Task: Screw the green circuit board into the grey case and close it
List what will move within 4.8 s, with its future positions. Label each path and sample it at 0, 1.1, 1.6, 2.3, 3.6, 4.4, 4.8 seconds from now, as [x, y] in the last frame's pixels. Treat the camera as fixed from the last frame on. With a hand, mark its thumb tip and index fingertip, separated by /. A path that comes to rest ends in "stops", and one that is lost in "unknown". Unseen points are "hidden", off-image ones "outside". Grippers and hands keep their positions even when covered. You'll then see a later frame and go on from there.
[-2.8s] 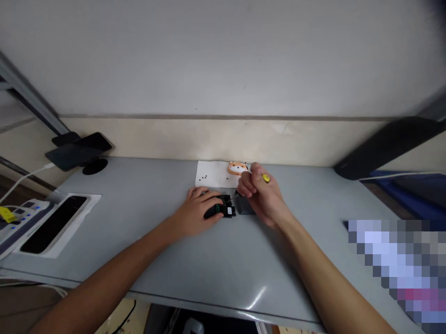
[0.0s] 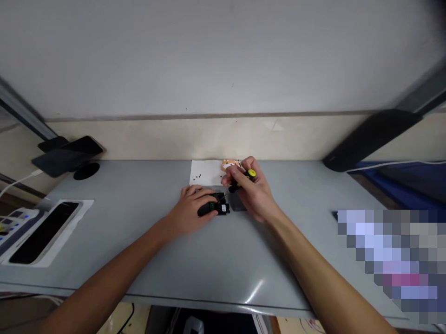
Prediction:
black and yellow screwdriver: [240, 183] [237, 183] [243, 181] [242, 177] [236, 178] [253, 168] [247, 170]
left hand: [216, 211]/[219, 204] [216, 211]/[219, 204] [217, 211]/[220, 205] [216, 212]/[220, 198] [218, 211]/[222, 204] [205, 200]/[211, 194] [201, 199]/[210, 195]
right hand: [234, 169]/[246, 173] [238, 167]/[237, 178] [248, 159]/[249, 172] [253, 157]/[238, 168] [231, 169]/[232, 171] [268, 157]/[262, 165] [259, 159]/[253, 166]

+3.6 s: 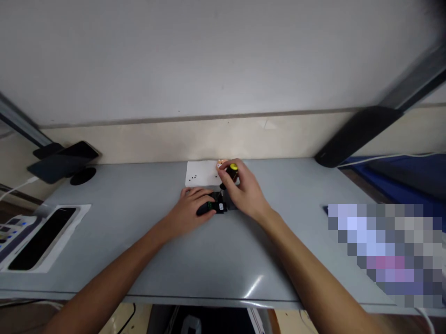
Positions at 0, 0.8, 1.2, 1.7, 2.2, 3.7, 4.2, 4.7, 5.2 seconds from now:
black and yellow screwdriver: [229, 178] [246, 168] [241, 169] [228, 173] [228, 174] [227, 174] [224, 174] [222, 176] [219, 178]
small black screw: [215, 176] [215, 176] [214, 176] [194, 189] [195, 190] [195, 190] [200, 194] hidden hidden
left hand: [214, 210]/[217, 204] [201, 200]/[207, 194] [197, 199]/[205, 195] [196, 193]/[196, 193] [194, 192]/[197, 193] [194, 192]/[198, 193] [199, 197]/[203, 194] [196, 193]/[202, 190] [196, 195]/[202, 195]
right hand: [224, 169]/[225, 171] [260, 156]/[255, 164] [251, 158]/[247, 165] [240, 160]/[233, 167] [238, 160]/[232, 168] [238, 161]/[232, 167] [231, 165]/[228, 162] [227, 169]/[225, 166] [221, 172]/[222, 166]

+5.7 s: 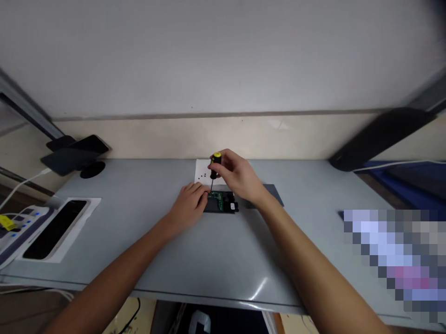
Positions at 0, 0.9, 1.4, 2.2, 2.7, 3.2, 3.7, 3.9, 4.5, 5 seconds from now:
black and yellow screwdriver: [215, 169] [224, 175] [225, 176] [226, 176] [228, 176] [230, 175] [231, 173] [232, 173] [228, 176] [220, 175]
right hand: [213, 165]/[220, 166] [225, 153]/[228, 165] [227, 154]/[228, 166] [230, 155]/[223, 163] [232, 154]/[225, 167] [234, 153]/[229, 168] [232, 152]/[235, 162] [238, 149]/[232, 160] [228, 152]/[228, 172] [226, 155]/[215, 163]

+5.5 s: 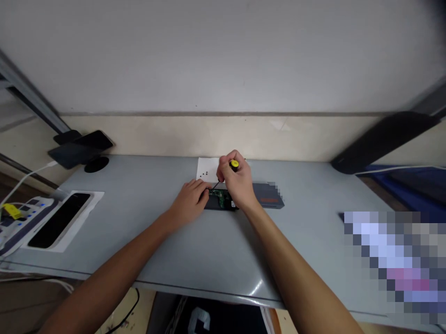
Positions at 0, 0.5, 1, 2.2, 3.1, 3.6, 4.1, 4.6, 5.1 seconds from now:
black and yellow screwdriver: [226, 173] [220, 175] [218, 173] [264, 155] [258, 205] [242, 205] [240, 202] [260, 170] [236, 173]
grey case base with green circuit board: [221, 199] [221, 200] [221, 200] [220, 198] [216, 200] [220, 203] [221, 203] [228, 207] [226, 202]
grey case cover: [268, 195] [268, 195] [268, 195] [268, 195] [237, 202] [224, 201] [224, 200] [230, 200] [226, 192]
left hand: [207, 191]/[213, 191] [208, 191]/[213, 191] [207, 191]/[213, 191] [210, 197]/[214, 186] [210, 213]/[213, 187] [210, 216]/[213, 185] [211, 218]/[216, 190] [217, 214]/[220, 195] [213, 196]/[213, 200]
right hand: [225, 153]/[223, 162] [221, 157]/[221, 166] [220, 157]/[216, 164] [252, 159]/[245, 149] [244, 219]/[233, 194] [230, 219]/[222, 195] [228, 212]/[219, 194] [276, 157]/[259, 167] [240, 173]/[234, 170]

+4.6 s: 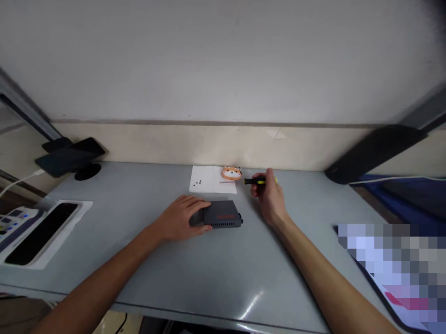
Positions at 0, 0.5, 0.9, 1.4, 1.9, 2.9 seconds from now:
black and yellow screwdriver: [254, 181] [230, 184] [232, 183] [239, 193] [238, 193] [238, 183]
grey case base with green circuit board: [221, 219] [218, 215] [217, 213] [218, 211] [218, 211] [214, 209]
grey case cover: [222, 212] [218, 205] [217, 203] [219, 200] [218, 201] [215, 199]
small black screw: [201, 180] [203, 178] [204, 177] [207, 201] [204, 203] [207, 180]
left hand: [210, 227]/[212, 206] [205, 208]/[206, 212] [205, 214]/[207, 201] [203, 213]/[203, 195] [201, 210]/[203, 205] [197, 210]/[202, 204]
right hand: [269, 169]/[253, 178] [233, 184]/[227, 180] [240, 179]/[231, 180] [247, 181]/[241, 188] [246, 182]/[239, 190] [245, 178]/[238, 182]

